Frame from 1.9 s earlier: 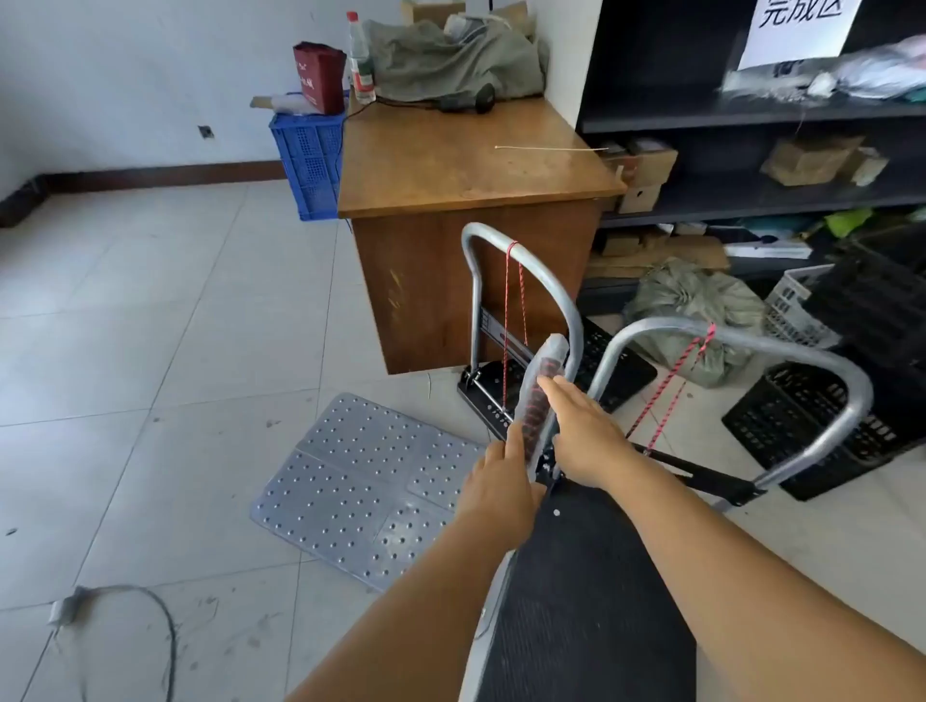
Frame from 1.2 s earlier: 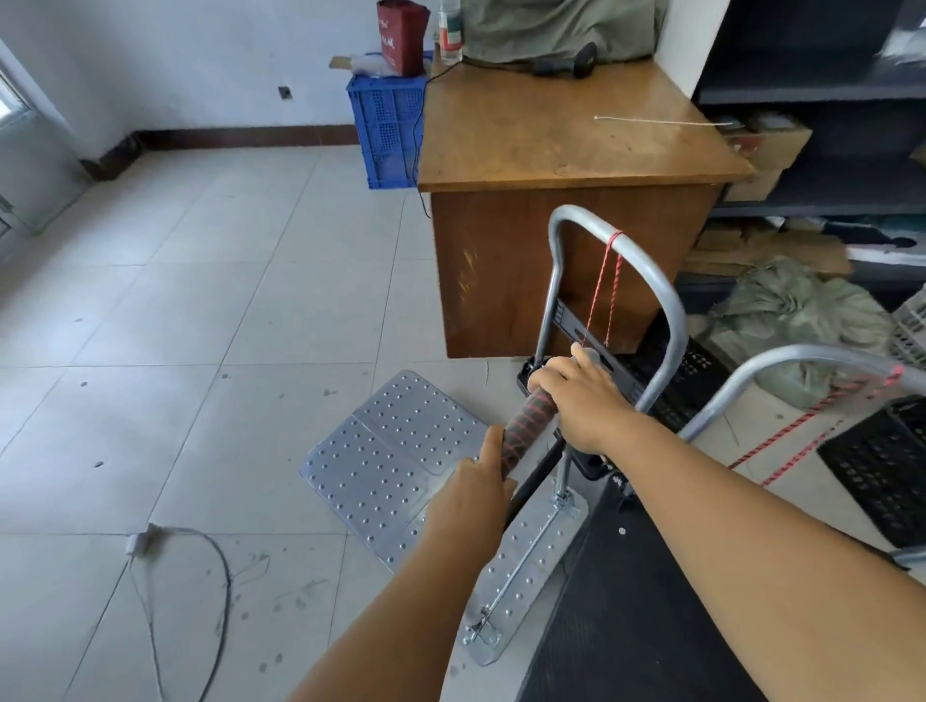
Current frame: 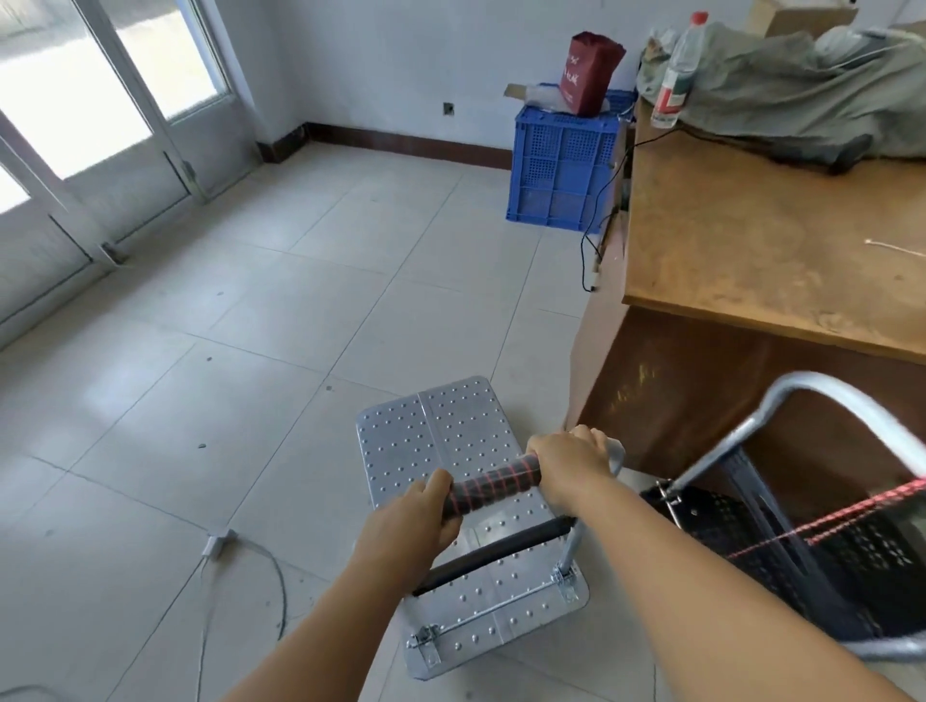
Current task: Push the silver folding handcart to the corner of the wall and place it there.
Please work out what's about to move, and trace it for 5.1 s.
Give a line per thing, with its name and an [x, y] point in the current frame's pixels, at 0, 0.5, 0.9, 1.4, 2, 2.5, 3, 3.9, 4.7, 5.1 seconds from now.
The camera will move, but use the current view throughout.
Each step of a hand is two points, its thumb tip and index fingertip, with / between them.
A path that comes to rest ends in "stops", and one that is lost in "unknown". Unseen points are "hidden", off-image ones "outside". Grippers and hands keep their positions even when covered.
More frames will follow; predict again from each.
silver folding handcart: [466, 518] [419, 438] [362, 370] [310, 300] [241, 256] [191, 207] [185, 161] [190, 104] [231, 62] [250, 48]
left hand: [460, 505]/[445, 491] [428, 427]/[415, 424] [375, 359]/[365, 359] [288, 288]/[283, 281] [178, 237]/[172, 235] [165, 181]/[164, 178] [164, 141]/[164, 140] [183, 90]/[187, 90] [233, 53]/[235, 56] [255, 44]/[257, 45]
right hand: [547, 468]/[531, 449] [493, 378]/[479, 381] [432, 322]/[421, 325] [349, 258]/[340, 259] [220, 224]/[236, 221] [194, 182]/[211, 179] [185, 140]/[199, 139] [200, 92]/[213, 92] [252, 59]/[262, 54] [277, 53]/[283, 32]

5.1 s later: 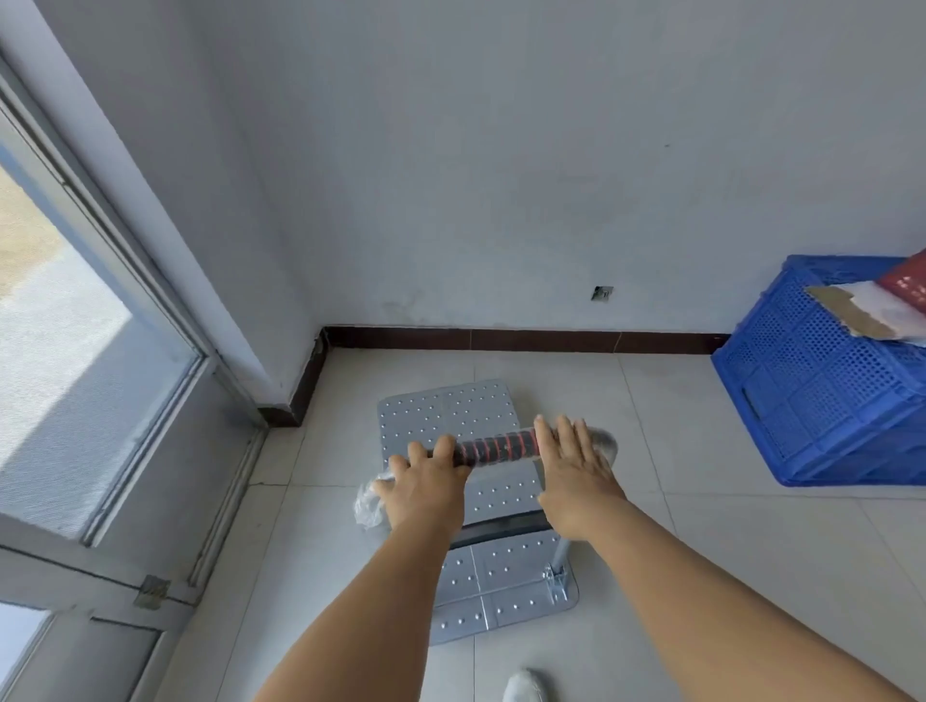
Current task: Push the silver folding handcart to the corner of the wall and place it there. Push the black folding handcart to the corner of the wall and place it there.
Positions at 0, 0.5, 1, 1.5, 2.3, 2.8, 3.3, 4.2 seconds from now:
silver folding handcart: [472, 507] [483, 393] [468, 369] [392, 383] hidden hidden hidden hidden
left hand: [459, 463]/[448, 448] [432, 366]/[429, 351] [422, 358]/[401, 317] [506, 410]/[495, 354] outside unknown
right hand: [553, 486]/[545, 407] [535, 384]/[513, 322] [528, 371]/[549, 318] [550, 436]/[596, 381] outside unknown

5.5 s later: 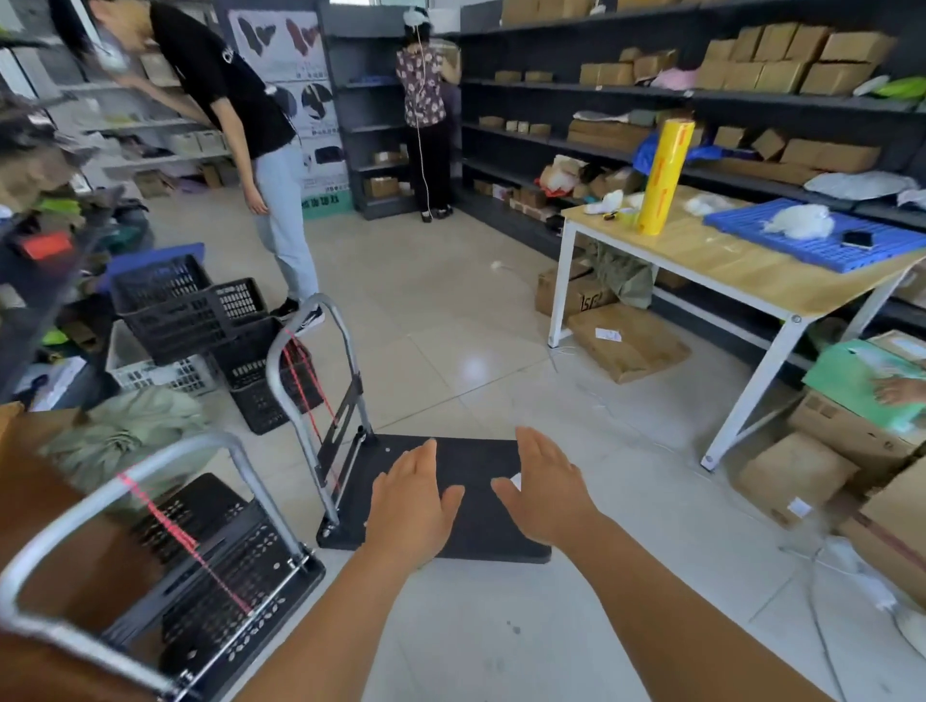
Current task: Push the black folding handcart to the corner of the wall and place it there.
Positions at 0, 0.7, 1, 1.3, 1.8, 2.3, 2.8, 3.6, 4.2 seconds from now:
black solid-deck folding handcart: [434, 492] [434, 492] [434, 492] [434, 492] [434, 492] [434, 492] [434, 492] [404, 299] [464, 283]
left hand: [457, 476]/[428, 431] [525, 312]/[500, 295] [515, 291]/[489, 279] [519, 269]/[490, 265] [476, 258]/[450, 257] [425, 249]/[399, 252] [372, 259]/[348, 265] [326, 285]/[318, 295] [401, 275]/[386, 279]
right hand: [495, 470]/[520, 419] [547, 305]/[550, 278] [538, 279]/[534, 259] [540, 247]/[526, 231] [498, 235]/[478, 223] [438, 231]/[416, 220] [372, 245]/[346, 239] [332, 273]/[305, 275] [382, 264]/[361, 265]

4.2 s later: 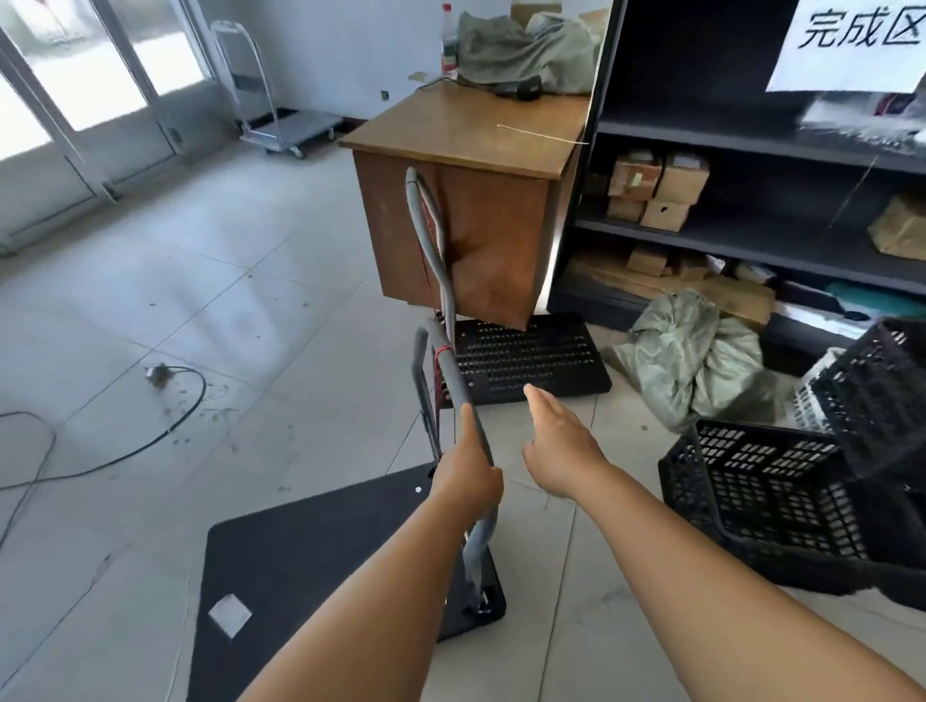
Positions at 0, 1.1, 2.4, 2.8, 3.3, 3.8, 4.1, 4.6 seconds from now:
black solid-deck folding handcart: [347, 564] [128, 661] [139, 539] [127, 451] [130, 385] [143, 320] [159, 273] [172, 218]
left hand: [491, 467]/[463, 396] [241, 618]/[251, 525] [129, 543]/[180, 462] [74, 465]/[129, 397] [69, 397]/[108, 361] [127, 302]/[145, 299] [136, 256]/[152, 257] [149, 204]/[160, 206]
right hand: [535, 439]/[528, 378] [277, 526]/[274, 484] [242, 465]/[262, 442] [187, 409]/[216, 396] [160, 354]/[182, 351] [191, 282]/[206, 281] [192, 240]/[206, 240] [200, 189]/[211, 191]

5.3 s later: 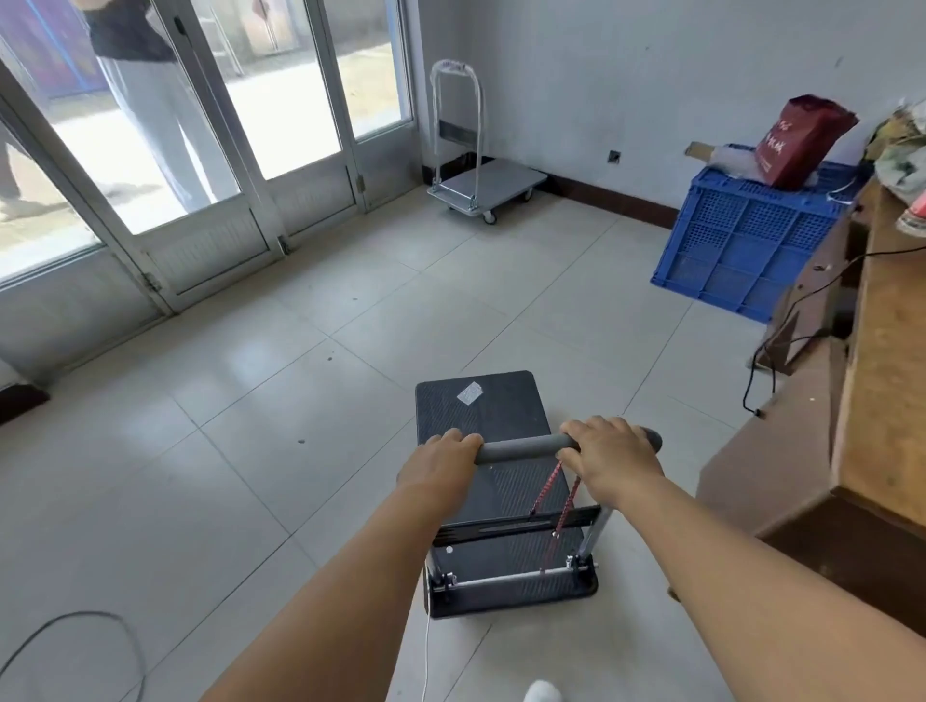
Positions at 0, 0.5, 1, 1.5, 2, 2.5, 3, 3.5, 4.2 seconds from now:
black solid-deck folding handcart: [496, 488] [514, 347] [497, 256] [496, 195] [490, 156] [486, 125] [502, 103] [512, 89] [516, 75]
left hand: [462, 455]/[480, 441] [485, 339]/[500, 332] [481, 253]/[490, 252] [473, 196]/[485, 195] [472, 154]/[480, 157] [477, 129]/[484, 132] [485, 107]/[492, 110] [502, 94]/[509, 97] [512, 87]/[518, 80]
right hand: [557, 444]/[560, 431] [551, 324]/[554, 321] [531, 244]/[535, 246] [519, 190]/[522, 194] [506, 153]/[511, 157] [507, 129]/[512, 133] [510, 106]/[516, 111] [526, 94]/[530, 98] [531, 93]/[545, 79]

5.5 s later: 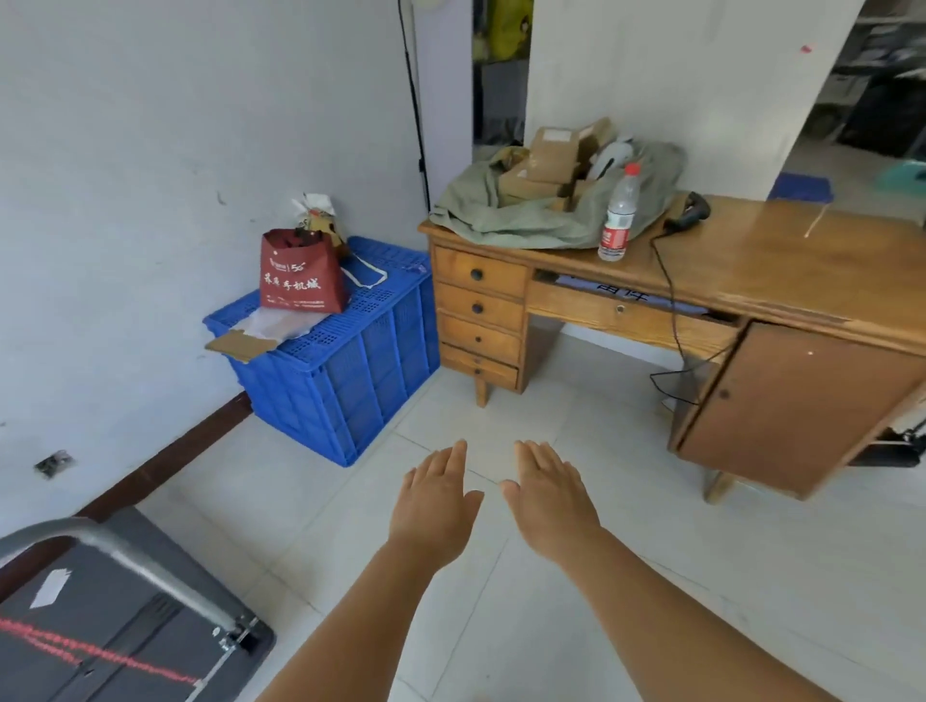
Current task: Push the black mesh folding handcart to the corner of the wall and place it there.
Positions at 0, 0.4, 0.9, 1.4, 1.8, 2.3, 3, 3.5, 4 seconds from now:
black mesh folding handcart: [894, 446] [894, 446] [894, 446] [894, 446] [894, 446] [894, 446] [894, 446] [870, 386] [867, 372]
left hand: [480, 478]/[460, 427] [650, 418]/[638, 374] [873, 411]/[872, 372] outside outside outside outside outside outside
right hand: [505, 473]/[518, 436] [682, 421]/[696, 406] outside outside outside outside outside outside outside

